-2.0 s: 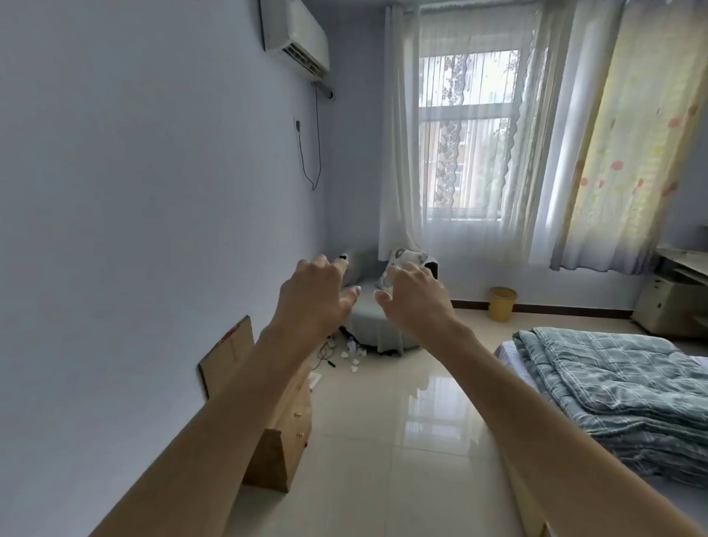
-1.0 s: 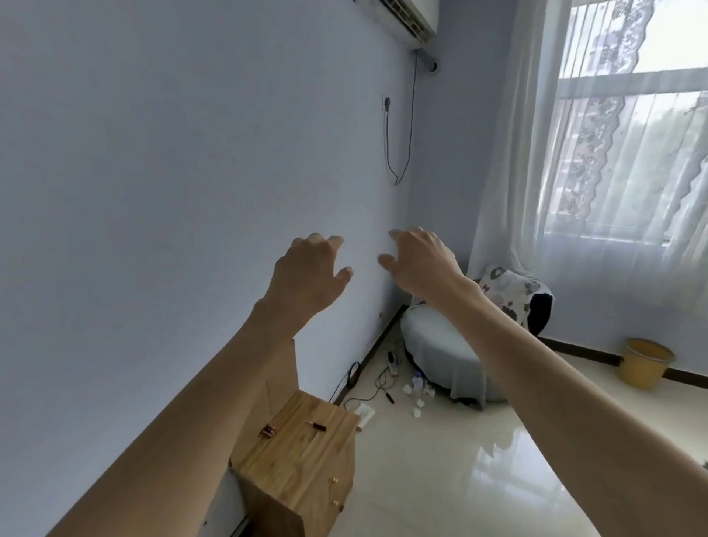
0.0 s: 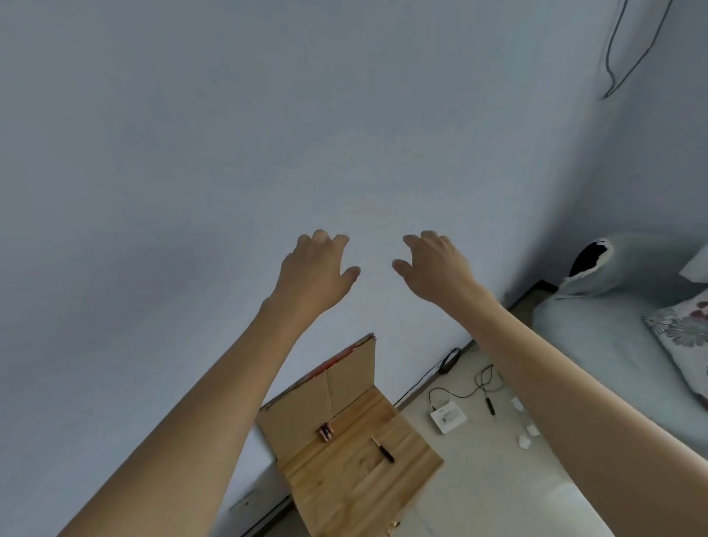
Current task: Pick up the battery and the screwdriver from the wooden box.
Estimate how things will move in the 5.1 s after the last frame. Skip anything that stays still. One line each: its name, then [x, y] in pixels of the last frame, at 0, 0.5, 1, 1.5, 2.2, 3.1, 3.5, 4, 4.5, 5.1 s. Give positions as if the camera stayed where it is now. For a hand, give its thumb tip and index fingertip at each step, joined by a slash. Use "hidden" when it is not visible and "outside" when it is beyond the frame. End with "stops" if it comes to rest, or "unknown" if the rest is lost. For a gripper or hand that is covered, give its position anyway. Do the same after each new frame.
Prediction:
bunch of red and blue batteries: [325, 432] [325, 432] [325, 432] [325, 432] [328, 432] [334, 428] [335, 429] [333, 429] [333, 409] [396, 337]
small black-handled screwdriver: [383, 450] [383, 450] [383, 450] [383, 450] [380, 446] [380, 445] [381, 445] [380, 444] [374, 418] [428, 338]
left hand: [357, 264]/[343, 234] [336, 343]/[322, 329] [341, 417]/[321, 410] [339, 426]/[317, 432] [335, 429]/[322, 432] [341, 424]/[329, 424] [344, 428]/[336, 426] [338, 428]/[336, 427] [339, 406]/[338, 408] [403, 336]/[409, 337]
right hand: [400, 256]/[411, 244] [371, 315]/[371, 302] [375, 411]/[375, 405] [378, 443]/[382, 437] [377, 449]/[383, 444] [379, 448]/[382, 443] [379, 447]/[381, 444] [379, 447]/[383, 445] [375, 420]/[377, 422] [430, 336]/[429, 339]

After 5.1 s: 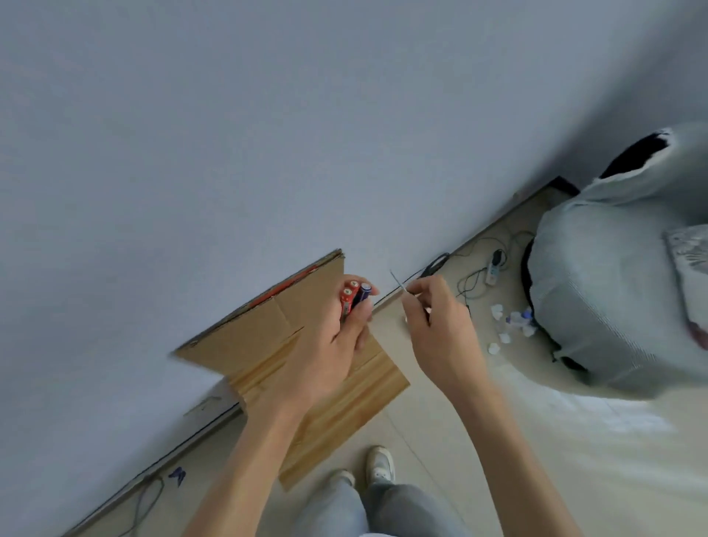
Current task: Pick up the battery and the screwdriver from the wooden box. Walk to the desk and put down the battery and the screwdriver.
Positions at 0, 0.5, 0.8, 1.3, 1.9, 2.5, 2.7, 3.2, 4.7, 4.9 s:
bunch of red and blue batteries: [353, 298] [652, 357] outside hidden hidden hidden hidden hidden hidden hidden
small black-handled screwdriver: [407, 292] outside outside hidden hidden hidden hidden hidden hidden hidden
left hand: [365, 298]/[375, 297] [683, 370]/[666, 370] outside unknown
right hand: [411, 292]/[408, 295] outside outside unknown

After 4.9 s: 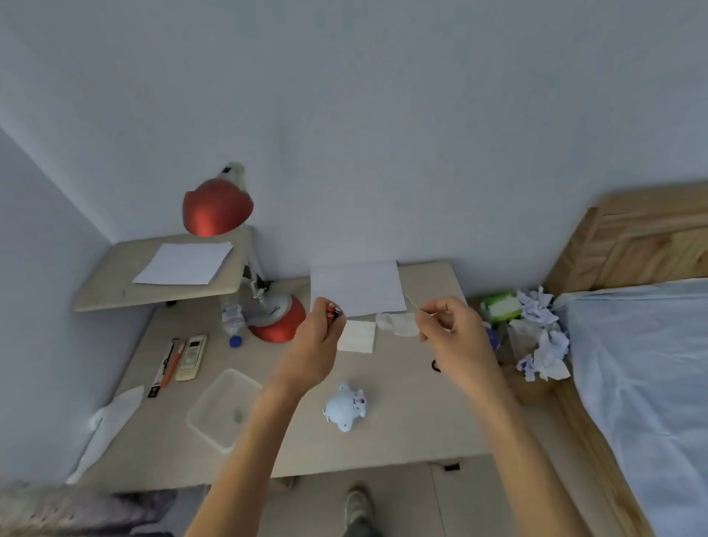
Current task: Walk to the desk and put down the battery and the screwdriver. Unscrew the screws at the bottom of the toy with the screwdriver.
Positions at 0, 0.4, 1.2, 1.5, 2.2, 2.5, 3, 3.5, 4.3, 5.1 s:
bunch of red and blue batteries: [333, 312] [338, 323] [344, 335] [344, 334] [340, 329] stops
small black-handled screwdriver: [424, 313] [417, 315] [404, 359] [404, 363] [401, 367] [399, 362] [397, 373] [396, 379] [377, 394] [380, 391]
left hand: [340, 316]/[335, 325] [335, 332]/[346, 326] [352, 340]/[346, 331] [355, 341]/[346, 328] [340, 341]/[326, 315] [337, 336]/[319, 306] [353, 423]/[345, 385] [359, 427]/[354, 394] stops
right hand: [421, 313]/[421, 313] [414, 315]/[413, 313] [402, 359]/[401, 356] [403, 364]/[404, 362] [400, 367]/[403, 369] [403, 364]/[410, 358] [402, 376]/[407, 376] [394, 378]/[393, 382] [379, 394]/[378, 397] [376, 389]/[382, 391]

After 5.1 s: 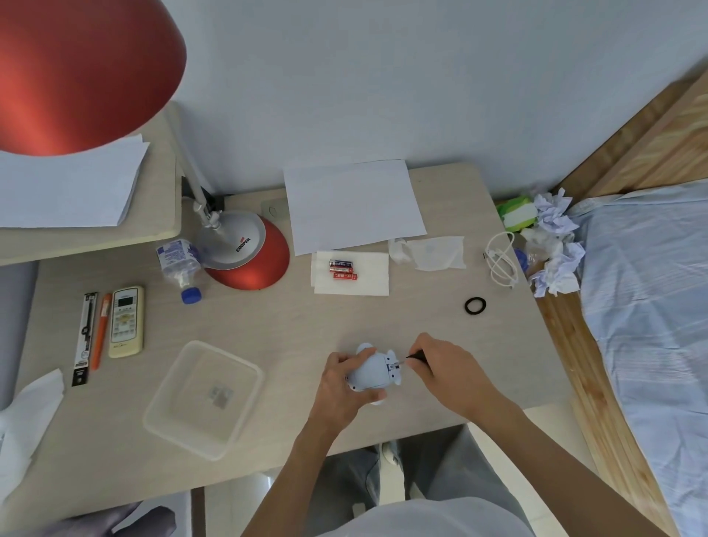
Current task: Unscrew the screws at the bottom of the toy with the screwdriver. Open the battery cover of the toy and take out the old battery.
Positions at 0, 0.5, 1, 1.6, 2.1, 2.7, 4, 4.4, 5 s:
small black-handled screwdriver: [414, 357] [416, 359] [415, 357] [418, 358] [416, 360] [414, 366] [436, 328] [441, 334] [441, 334]
left hand: [386, 392]/[371, 350] [385, 392]/[371, 350] [387, 392]/[371, 350] [386, 392]/[370, 350] [386, 391]/[371, 350] [387, 392]/[371, 348] [385, 390]/[366, 349] [382, 390]/[366, 348] [368, 387]/[367, 348]
right hand: [409, 355]/[416, 356] [414, 361]/[416, 362] [414, 358]/[417, 358] [411, 354]/[420, 360] [408, 361]/[415, 359] [409, 367]/[412, 360] [433, 331]/[442, 327] [404, 384]/[393, 338] [383, 386]/[373, 354]

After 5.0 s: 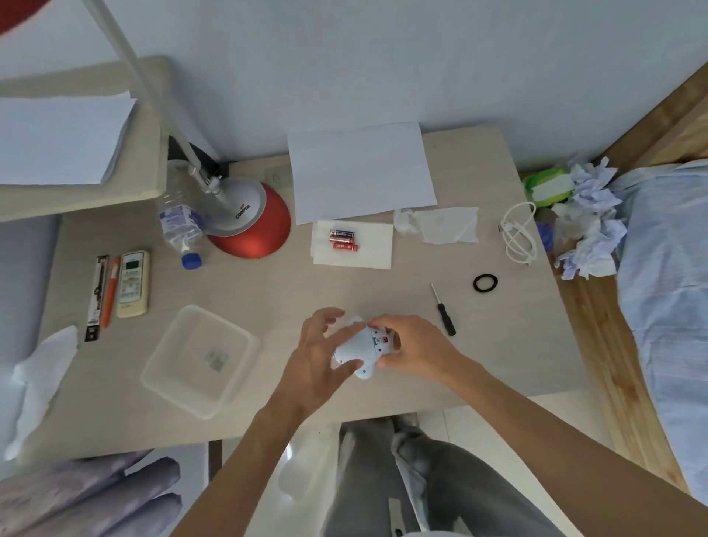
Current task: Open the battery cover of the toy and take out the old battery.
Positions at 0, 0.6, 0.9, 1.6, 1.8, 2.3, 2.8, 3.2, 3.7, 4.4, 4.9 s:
pale blue battery cover: [357, 347] [365, 344] [364, 348] [364, 349] [363, 350] [360, 347] [342, 348] [296, 374] [289, 375] stops
left hand: [360, 361]/[360, 321] [355, 364]/[382, 339] [353, 362]/[381, 333] [354, 365]/[381, 336] [356, 364]/[376, 336] [368, 361]/[359, 320] [353, 361]/[340, 327] [303, 385]/[293, 353] [356, 377]/[359, 336] [360, 368]/[375, 330] [364, 370]/[376, 330]
right hand: [377, 360]/[369, 328] [376, 358]/[371, 324] [378, 360]/[371, 326] [378, 362]/[378, 343] [378, 362]/[375, 341] [380, 361]/[376, 339] [379, 361]/[374, 332] stops

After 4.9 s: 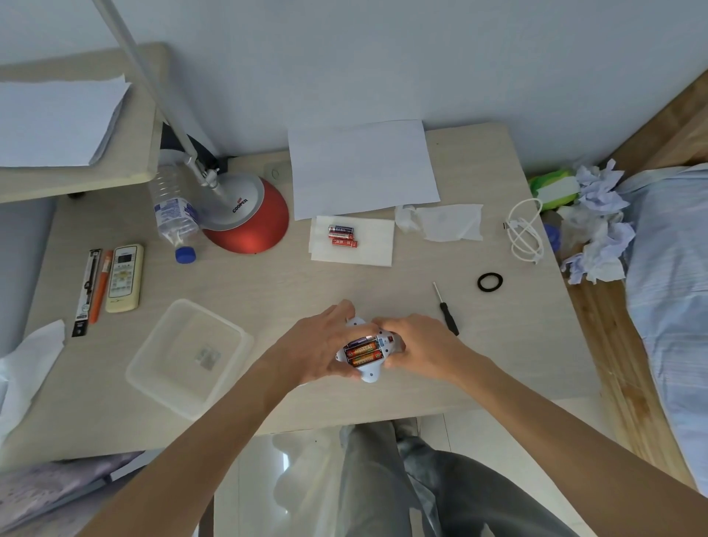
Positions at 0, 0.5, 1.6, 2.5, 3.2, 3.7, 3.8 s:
dark blue battery: [364, 339] [358, 345] [203, 351] [208, 361] stops
left hand: [362, 371]/[376, 328] [368, 346]/[372, 329] [209, 354]/[206, 352] [372, 380]/[352, 330] [373, 367]/[354, 324] [369, 361]/[358, 320] [369, 361]/[358, 320]
right hand: [381, 361]/[369, 330] [381, 362]/[377, 338] [380, 364]/[373, 335] [383, 364]/[376, 326] [389, 359]/[352, 341] [386, 358]/[354, 334] [385, 358]/[353, 334]

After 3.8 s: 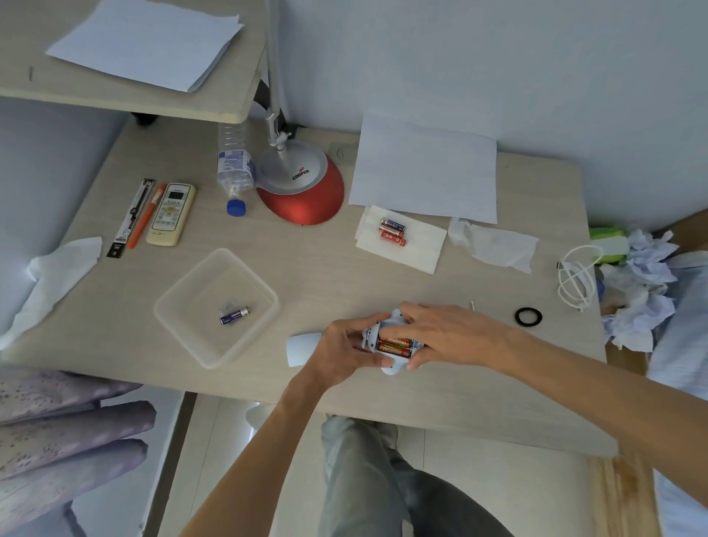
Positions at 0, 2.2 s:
orange and black battery: [397, 342] [222, 317]
right hand: [407, 362]/[380, 329] [221, 321]/[231, 308]

